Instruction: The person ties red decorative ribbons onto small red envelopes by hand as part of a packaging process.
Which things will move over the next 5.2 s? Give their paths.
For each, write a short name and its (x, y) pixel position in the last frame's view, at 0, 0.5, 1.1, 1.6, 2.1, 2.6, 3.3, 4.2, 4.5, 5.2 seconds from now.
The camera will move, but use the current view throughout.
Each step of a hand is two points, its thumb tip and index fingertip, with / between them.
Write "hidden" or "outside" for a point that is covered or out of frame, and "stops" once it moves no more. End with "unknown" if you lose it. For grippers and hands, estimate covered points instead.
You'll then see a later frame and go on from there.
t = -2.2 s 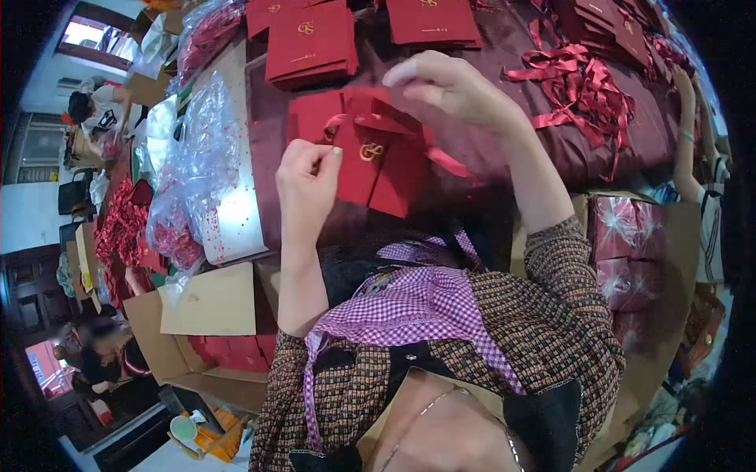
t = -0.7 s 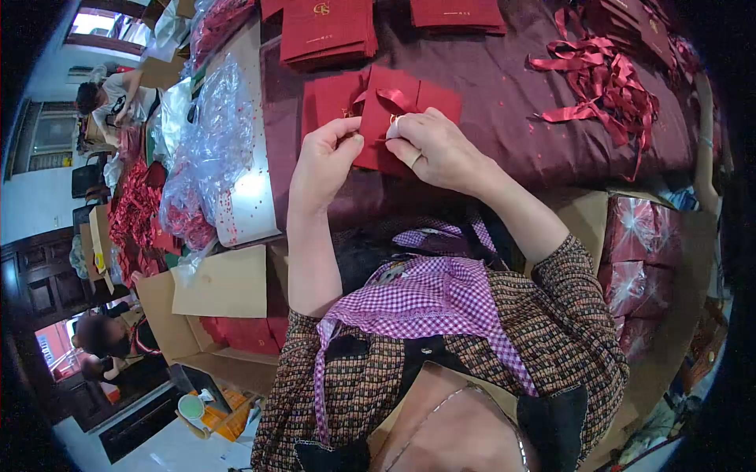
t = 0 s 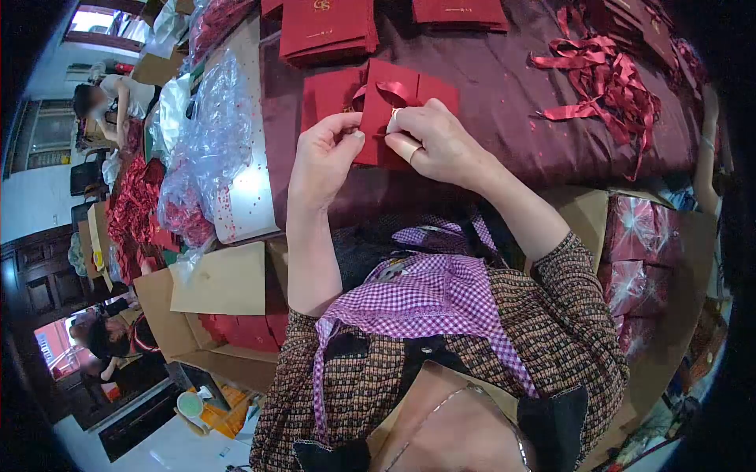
red paper gift bag with gold logo: (406, 116) (408, 114) (406, 112) (406, 109) (406, 109) (403, 103) (392, 113) (380, 193) (387, 198) (368, 203)
red satin ribbon: (396, 92) (396, 89) (392, 87) (396, 86) (393, 88) (389, 94) (371, 105) (347, 159) (349, 162) (324, 170)
left hand: (362, 133)/(364, 115) (365, 133)/(364, 118) (363, 137)/(364, 126) (357, 130)/(356, 120) (363, 132)/(359, 122) (371, 140)/(360, 130) (369, 153)/(366, 144) (388, 194)/(385, 188) (375, 196)/(375, 189) (285, 147)/(289, 156)
right hand: (392, 142)/(399, 139) (394, 137)/(402, 135) (391, 135)/(399, 134) (400, 136)/(407, 136) (395, 138)/(400, 134) (394, 145)/(400, 145) (387, 150)/(393, 149) (359, 194)/(343, 156) (356, 197)/(365, 176) (358, 187)/(380, 172)

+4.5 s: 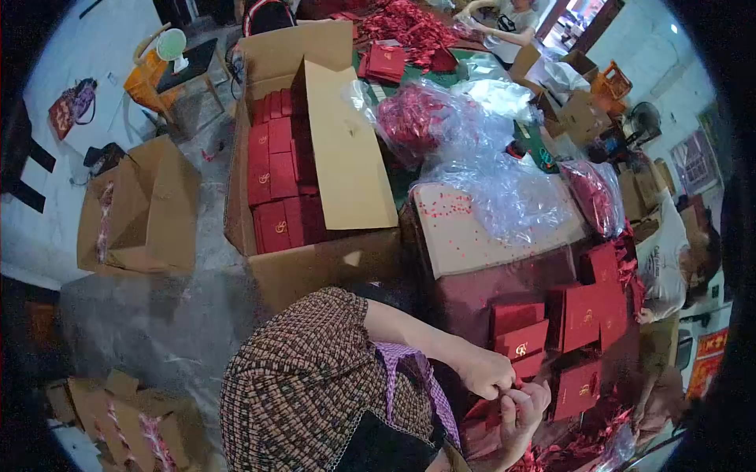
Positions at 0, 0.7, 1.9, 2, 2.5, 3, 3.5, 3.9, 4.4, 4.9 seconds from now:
red paper gift bag with gold logo: (494, 407) (502, 407) (526, 401) (532, 390) (520, 383) (510, 393) (506, 395) stops
red satin ribbon: (517, 385) (519, 374) hidden hidden (497, 364) (495, 373) (487, 379) (486, 385) (483, 381) hidden
red satin ribbon: hidden hidden hidden hidden hidden (508, 463) (515, 455) (521, 446) stops
left hand: (490, 395)/(489, 389) (528, 332)/(523, 335) (541, 374)/(541, 370) (544, 359)/(544, 357) (535, 354)/(542, 344) (527, 364)/(536, 357) (524, 369)/(531, 362) (525, 374)/(532, 370) stops
right hand: (504, 398)/(510, 397) (521, 411)/(518, 412) (565, 409)/(560, 390) (567, 423)/(563, 402) (531, 443)/(535, 436) (521, 460)/(529, 458) (508, 449)/(511, 450) (527, 400)/(532, 400) (526, 389)/(528, 393) (526, 392)/(527, 396)

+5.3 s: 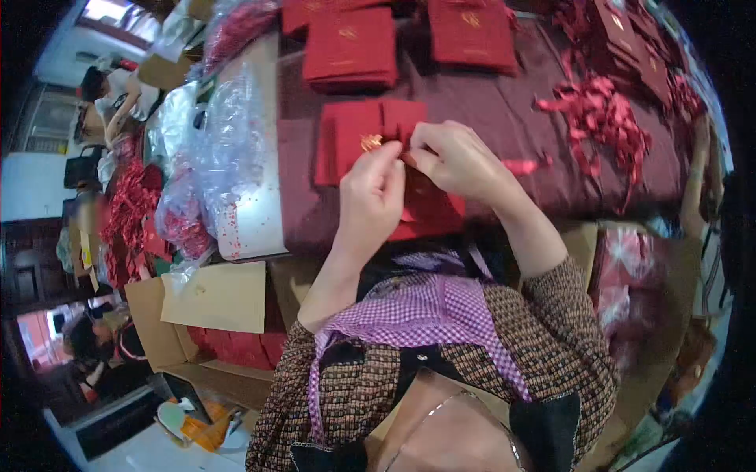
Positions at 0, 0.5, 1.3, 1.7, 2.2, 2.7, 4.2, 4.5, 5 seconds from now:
red paper gift bag with gold logo: (428, 196) (420, 194) (425, 204) (435, 212) (446, 189) (447, 184) (430, 144) stops
red satin ribbon: hidden hidden hidden (397, 221) (406, 187) (381, 157) (342, 137) stops
red satin ribbon: (510, 168) (435, 175) (421, 169) (384, 160) (409, 137) (412, 131) (441, 125) (434, 121) (426, 122)
left hand: (396, 164)/(395, 148) (401, 167)/(402, 155) (407, 177)/(409, 168) (333, 148)/(340, 145) (407, 191)/(410, 165) (380, 162)/(373, 157) (382, 150)/(383, 149) (384, 154)/(386, 148) (389, 158)/(391, 150)
right hand: (413, 153)/(423, 150) (422, 167)/(428, 154) (427, 166)/(416, 146) (447, 165)/(447, 156) (441, 131)/(437, 126) (450, 126)/(447, 123) (489, 182)/(485, 168) (452, 173)/(458, 163) (420, 169)/(426, 165)

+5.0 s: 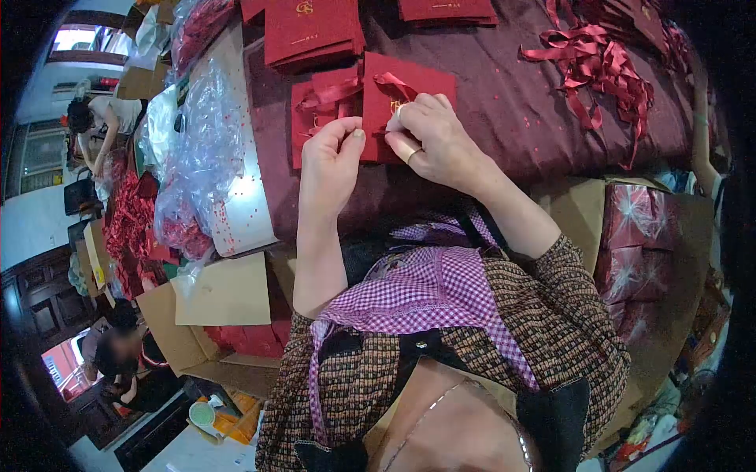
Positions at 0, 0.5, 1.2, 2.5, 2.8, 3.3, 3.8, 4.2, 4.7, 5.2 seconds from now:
red paper gift bag with gold logo: (408, 109) (406, 111) (414, 110) (440, 168) (399, 170) outside outside outside stops
red paper gift bag with gold logo: (337, 90) (337, 90) (337, 90) (337, 90) (337, 90) (337, 90) (364, 111) (374, 111) (377, 129) (371, 152)
red satin ribbon: (311, 118) (310, 119) (323, 118) (363, 149) (339, 118) hidden hidden hidden hidden hidden
red satin ribbon: (395, 86) (392, 86) (396, 81) (384, 126) (364, 112) (396, 5) outside outside hidden hidden
red satin ribbon: hidden hidden hidden hidden hidden hidden (534, 54) (576, 36) (525, 51) (456, 92)
left hand: (360, 131)/(363, 122) (365, 135)/(365, 124) (378, 140)/(381, 126) (329, 139)/(341, 125) (347, 128)/(347, 104) (252, 124)/(252, 111) (321, 113)/(306, 111) (334, 111)/(318, 104) (338, 120)/(327, 110) (343, 138)/(330, 114)
right hand: (396, 138)/(401, 133) (394, 136)/(401, 133) (405, 135)/(411, 131) (428, 127)/(433, 128) (438, 214)/(391, 123) outside outside (526, 51)/(532, 40) (442, 76)/(437, 67) (364, 123)/(367, 117)

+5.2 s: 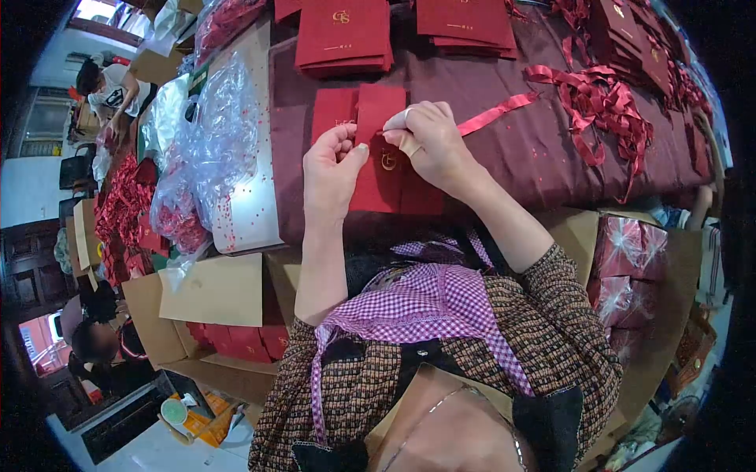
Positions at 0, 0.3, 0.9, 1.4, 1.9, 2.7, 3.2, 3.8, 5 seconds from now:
red paper gift bag with gold logo: (396, 165) (399, 167) (411, 175) (416, 182) (416, 184) (415, 186) (420, 188) (433, 193) (416, 180)
red satin ribbon: (482, 119) (483, 121) (482, 123) (482, 125) (490, 132) (485, 130) (488, 129) (501, 125) (427, 131)
left hand: (367, 148)/(356, 124) (370, 149)/(364, 128) (380, 152)/(375, 129) (385, 156)/(381, 132) (384, 158)/(376, 132) (385, 158)/(381, 136) (384, 154)/(388, 134) (391, 154)/(393, 148) (361, 166)/(357, 166)
right hand: (391, 137)/(395, 132) (389, 137)/(397, 133) (392, 138)/(399, 134) (397, 144)/(401, 139) (401, 150)/(405, 143) (403, 153)/(407, 139) (412, 148)/(415, 143) (412, 137)/(403, 128) (487, 133)/(486, 117)

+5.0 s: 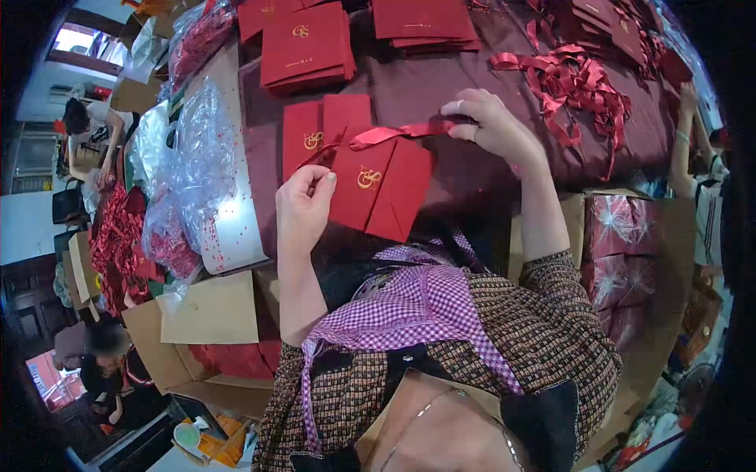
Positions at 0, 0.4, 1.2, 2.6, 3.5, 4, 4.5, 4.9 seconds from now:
red paper gift bag with gold logo: (379, 184) (381, 157) (381, 145) (383, 142) (387, 135) (385, 149) (394, 207) (395, 215)
red satin ribbon: (390, 133) (388, 112) (369, 121) (376, 114) (383, 104) (377, 114) (366, 188) (335, 169)
left hand: (330, 176)/(327, 176) (332, 155)/(329, 157) (347, 173)/(342, 150) (359, 174)/(357, 158) (351, 162)/(351, 146) (352, 181)/(355, 171) (346, 175)/(355, 173) (278, 147)/(287, 164)
right hand: (454, 128)/(450, 112) (489, 119)/(475, 108) (383, 180)/(379, 164) (373, 167)/(377, 164) (385, 159)/(386, 156) (388, 178)/(382, 167) (397, 186)/(402, 182) (401, 183)/(404, 174)

